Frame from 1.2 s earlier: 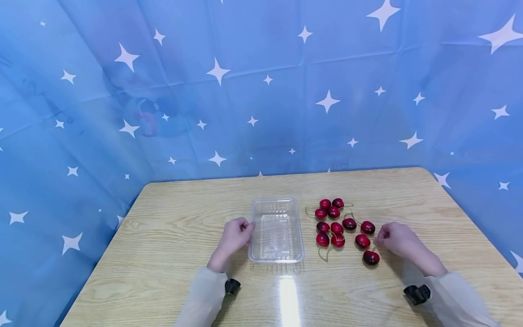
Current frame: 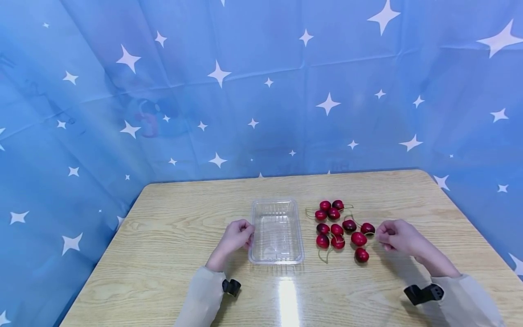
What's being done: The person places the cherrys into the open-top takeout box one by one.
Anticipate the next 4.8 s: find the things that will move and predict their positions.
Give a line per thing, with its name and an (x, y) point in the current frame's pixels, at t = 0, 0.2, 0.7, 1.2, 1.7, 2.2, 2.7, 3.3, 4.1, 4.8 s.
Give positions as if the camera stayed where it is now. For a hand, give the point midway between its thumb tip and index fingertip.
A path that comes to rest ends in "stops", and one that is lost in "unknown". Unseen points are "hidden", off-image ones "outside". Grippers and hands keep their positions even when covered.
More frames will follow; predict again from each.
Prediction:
pair of red cherries: (360, 247) (358, 245) (350, 235) (339, 227) (327, 222) (315, 216) (301, 214) (279, 214) (266, 218) (264, 222)
right hand: (384, 239) (381, 237) (373, 228) (362, 220) (352, 213) (339, 209) (324, 205) (301, 206) (285, 209) (280, 211)

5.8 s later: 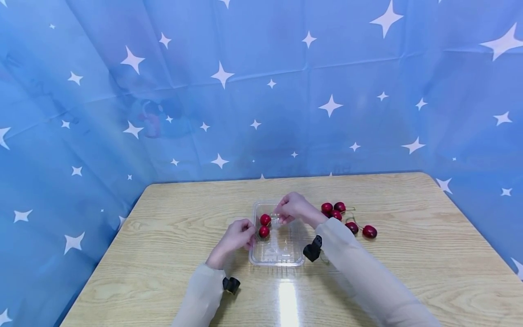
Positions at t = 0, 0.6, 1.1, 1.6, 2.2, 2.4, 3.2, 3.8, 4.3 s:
right hand: (282, 212) (292, 204) (304, 202) (315, 201) (334, 198) (340, 197) (357, 198) (360, 206) (356, 209)

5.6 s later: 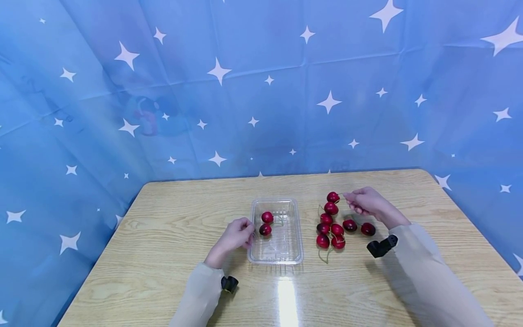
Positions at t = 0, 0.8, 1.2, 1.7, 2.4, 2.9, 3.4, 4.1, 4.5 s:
pair of red cherries: (332, 203) (327, 201) (323, 201) (317, 203) (301, 206) (289, 212) (282, 214) (280, 217) (280, 221)
right hand: (354, 200) (350, 198) (346, 199) (339, 200) (323, 202) (310, 207) (302, 209) (295, 212) (294, 214)

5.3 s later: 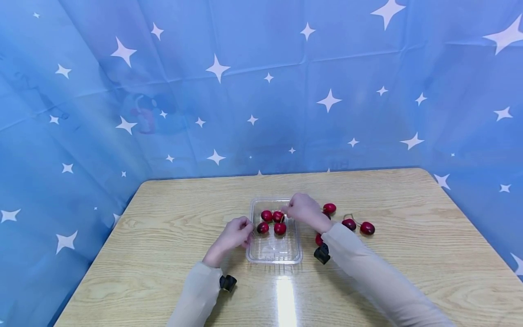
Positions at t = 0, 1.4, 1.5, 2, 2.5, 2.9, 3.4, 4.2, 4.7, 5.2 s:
pair of red cherries: (328, 211) (328, 211) (328, 211) (328, 211) (328, 211) (324, 217) (326, 214) (321, 206) (314, 202) (303, 203)
right hand: (294, 213) (310, 203) (312, 203) (320, 204) (321, 207) (325, 206) (332, 206) (340, 203) (338, 201) (329, 201)

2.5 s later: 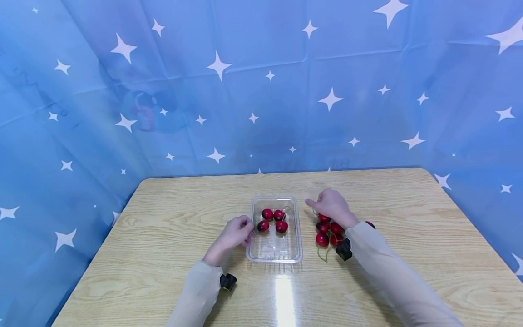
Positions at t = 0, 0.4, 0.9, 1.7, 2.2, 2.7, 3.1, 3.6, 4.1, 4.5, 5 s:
pair of red cherries: (325, 216) (326, 216) (328, 214) (323, 205) (316, 202) (306, 203) (295, 208) (282, 216) (273, 226) (268, 232) (265, 237)
right hand: (322, 206) (326, 206) (333, 205) (341, 202) (339, 200) (329, 201) (319, 206) (306, 212) (296, 220) (291, 226) (283, 232)

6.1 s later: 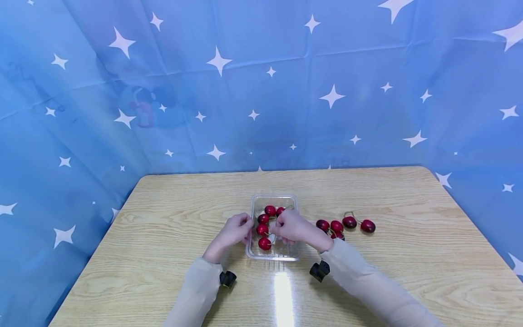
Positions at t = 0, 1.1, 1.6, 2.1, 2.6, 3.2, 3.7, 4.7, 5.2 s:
right hand: (282, 235) (293, 218) (299, 215) (304, 212) (313, 210) (326, 210) (333, 214) (359, 206) (357, 203)

